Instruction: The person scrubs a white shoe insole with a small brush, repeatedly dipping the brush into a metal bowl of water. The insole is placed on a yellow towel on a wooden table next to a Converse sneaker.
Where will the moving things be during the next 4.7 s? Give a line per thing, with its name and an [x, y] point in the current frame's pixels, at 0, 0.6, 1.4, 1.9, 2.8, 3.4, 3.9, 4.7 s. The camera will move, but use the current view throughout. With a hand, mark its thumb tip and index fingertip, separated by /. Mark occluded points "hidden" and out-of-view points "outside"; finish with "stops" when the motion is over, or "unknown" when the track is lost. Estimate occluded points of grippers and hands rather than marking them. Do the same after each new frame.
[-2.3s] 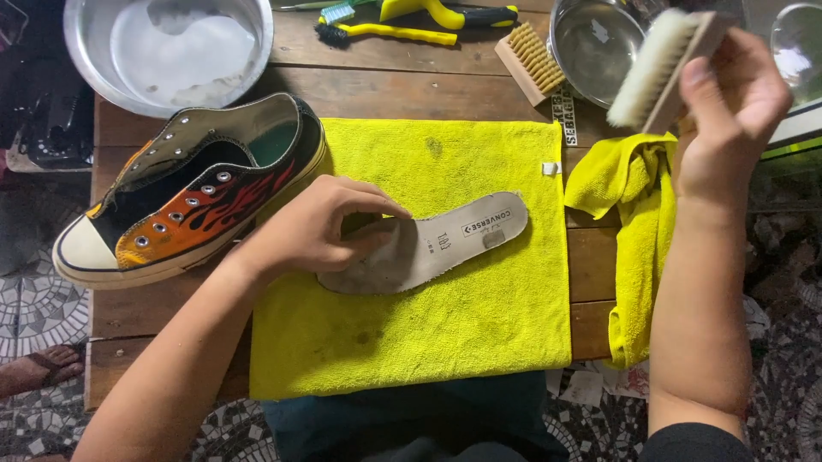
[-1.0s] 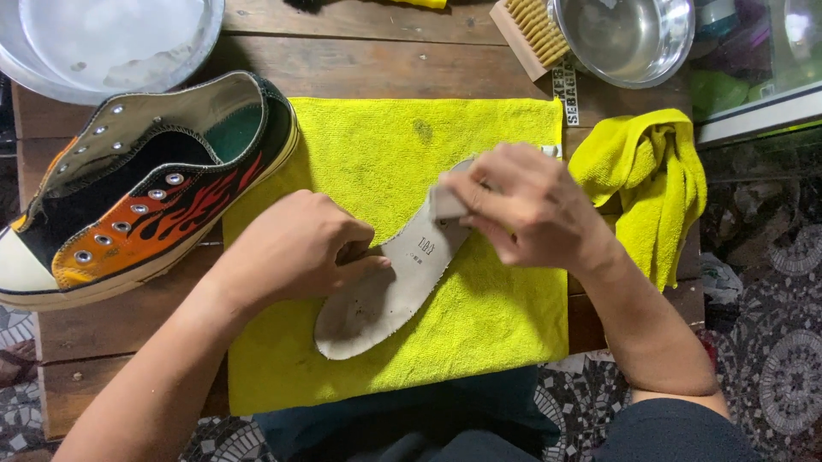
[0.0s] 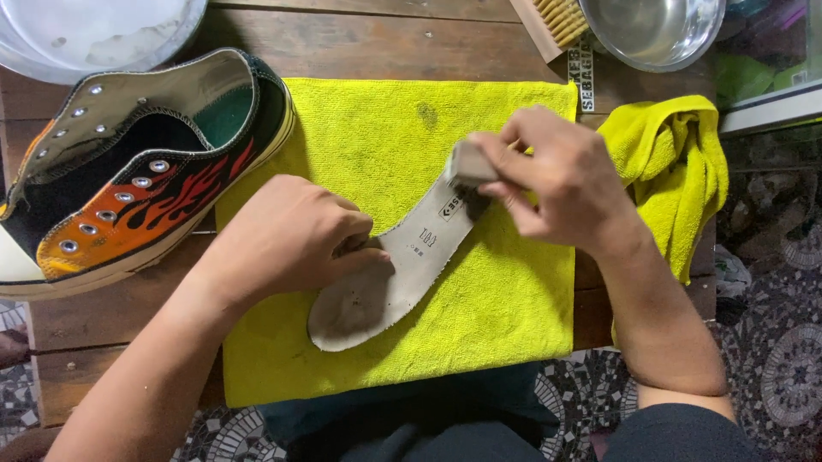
white-bristled wooden brush: [483, 162] [497, 146] [466, 198] [472, 187] [495, 188] [490, 194] [500, 181] [481, 184]
left hand: [390, 261]/[322, 256] [390, 256]/[331, 254] [388, 259]/[330, 254] [401, 245]/[337, 251] stops
right hand: [487, 176]/[478, 135] [498, 162]/[498, 117] [468, 200]/[447, 179] [442, 219]/[463, 175] [478, 232]/[482, 203] [470, 240]/[476, 207] [478, 214]/[486, 177] [463, 241]/[464, 192]

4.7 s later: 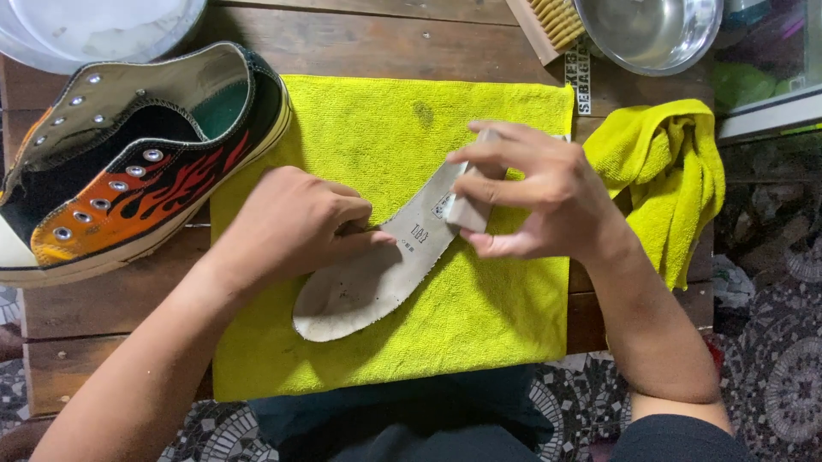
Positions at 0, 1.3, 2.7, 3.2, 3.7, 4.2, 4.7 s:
white-bristled wooden brush: [475, 181] [496, 171] [504, 174] stops
left hand: [396, 245]/[333, 245] [402, 244]/[406, 170] [407, 273]/[440, 195] [409, 274]/[442, 195] [410, 275]/[444, 194] [408, 274]/[444, 197] [408, 272]/[438, 200]
right hand: [457, 238]/[457, 189] [469, 214]/[474, 154] [475, 196]/[495, 163] [481, 187]/[504, 154] [479, 187]/[502, 149] [478, 190]/[500, 158] [479, 186]/[504, 156]

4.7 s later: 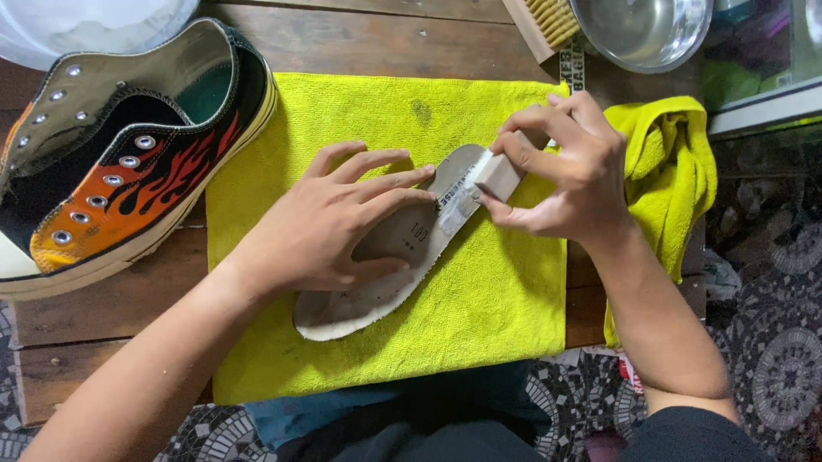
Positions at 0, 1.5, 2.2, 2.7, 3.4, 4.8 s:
white-bristled wooden brush: [506, 167] [499, 167] [489, 183] [463, 185] [474, 174] [497, 171]
left hand: [407, 270]/[437, 197] [407, 275]/[436, 171] [406, 271]/[433, 167] [405, 274]/[429, 169] stops
right hand: [477, 184]/[502, 153] [476, 185]/[498, 151] [465, 209]/[486, 169] [441, 214]/[453, 174] [449, 199]/[470, 154] [472, 192]/[492, 156]

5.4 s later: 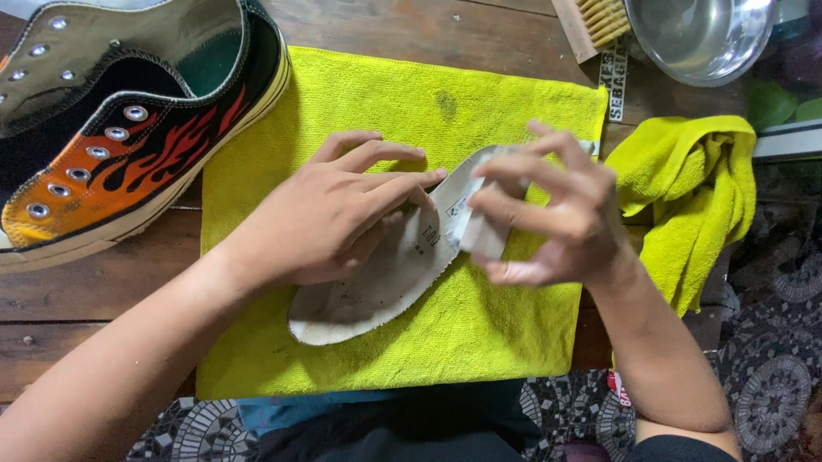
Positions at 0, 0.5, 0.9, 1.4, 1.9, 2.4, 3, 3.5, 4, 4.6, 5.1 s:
white-bristled wooden brush: [493, 210] [511, 184] [491, 225] [505, 204] [528, 177] [515, 199] [508, 169] [479, 216] [478, 235] [489, 232] outside
left hand: [396, 224]/[448, 173] [391, 212]/[426, 192] [417, 222]/[423, 196] [416, 223]/[427, 195] [422, 226]/[429, 195] [420, 223]/[430, 195] [413, 219]/[429, 192] [419, 231]/[432, 199] stops
right hand: [464, 253]/[471, 202] [478, 219]/[496, 172] [457, 263]/[466, 234] [467, 225]/[495, 190] [488, 192]/[521, 155] [485, 217]/[505, 179] [474, 188]/[504, 142] [443, 258]/[460, 211] [440, 280]/[454, 232] [451, 277]/[471, 225] outside

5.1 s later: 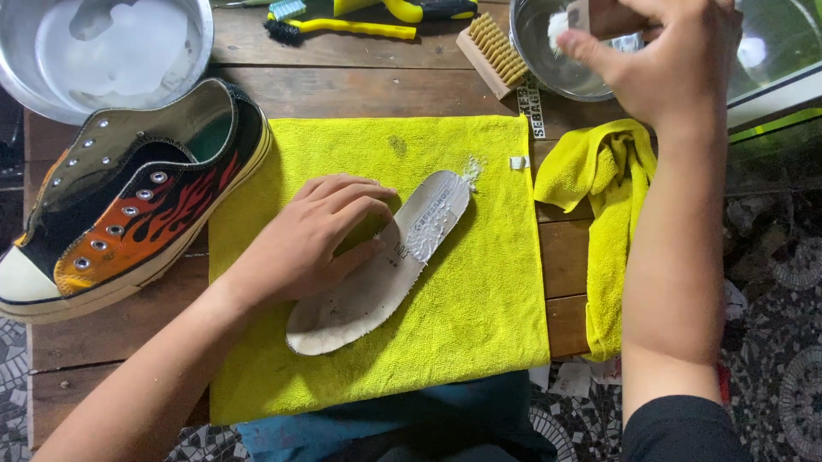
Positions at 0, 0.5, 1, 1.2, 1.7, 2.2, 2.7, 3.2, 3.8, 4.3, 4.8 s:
white-bristled wooden brush: [593, 18] [578, 36] [595, 25] [603, 27] [588, 44] [576, 62] [579, 74] [582, 81] [579, 72] [429, 216] [414, 221]
left hand: [383, 246]/[391, 221] [387, 241]/[391, 220] [385, 242]/[391, 219] [386, 243]/[392, 220] [385, 241]/[392, 220] [387, 242]/[393, 219] [386, 243]/[398, 217] [385, 243]/[401, 220] [386, 241]/[390, 218] [383, 244]/[372, 224] [382, 243]/[366, 229]
right hand: [562, 35]/outside [540, 50]/[576, 18] [592, 1]/[606, 7] [611, 2]/[620, 2] [566, 45]/[606, 16] [552, 73]/[588, 38] [552, 87]/[594, 52] [549, 93]/[593, 53] [568, 82]/[573, 57] [425, 264]/[416, 185] [407, 273]/[396, 209]

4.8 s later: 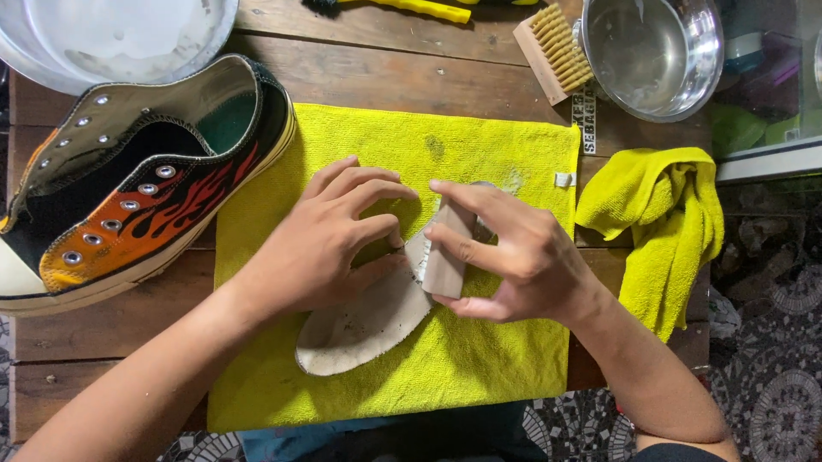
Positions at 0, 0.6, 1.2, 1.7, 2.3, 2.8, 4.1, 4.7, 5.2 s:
white-bristled wooden brush: [447, 244] [470, 227] [466, 206] [475, 220] [488, 207] [461, 249] [469, 260] [476, 256] [471, 226]
right hand: [433, 300]/[428, 229] [446, 262]/[463, 216] [433, 242]/[454, 195] [447, 246]/[470, 209] [456, 229]/[483, 202] [429, 286]/[447, 260] [444, 286]/[453, 278] [455, 272]/[469, 268] [439, 243]/[456, 224]

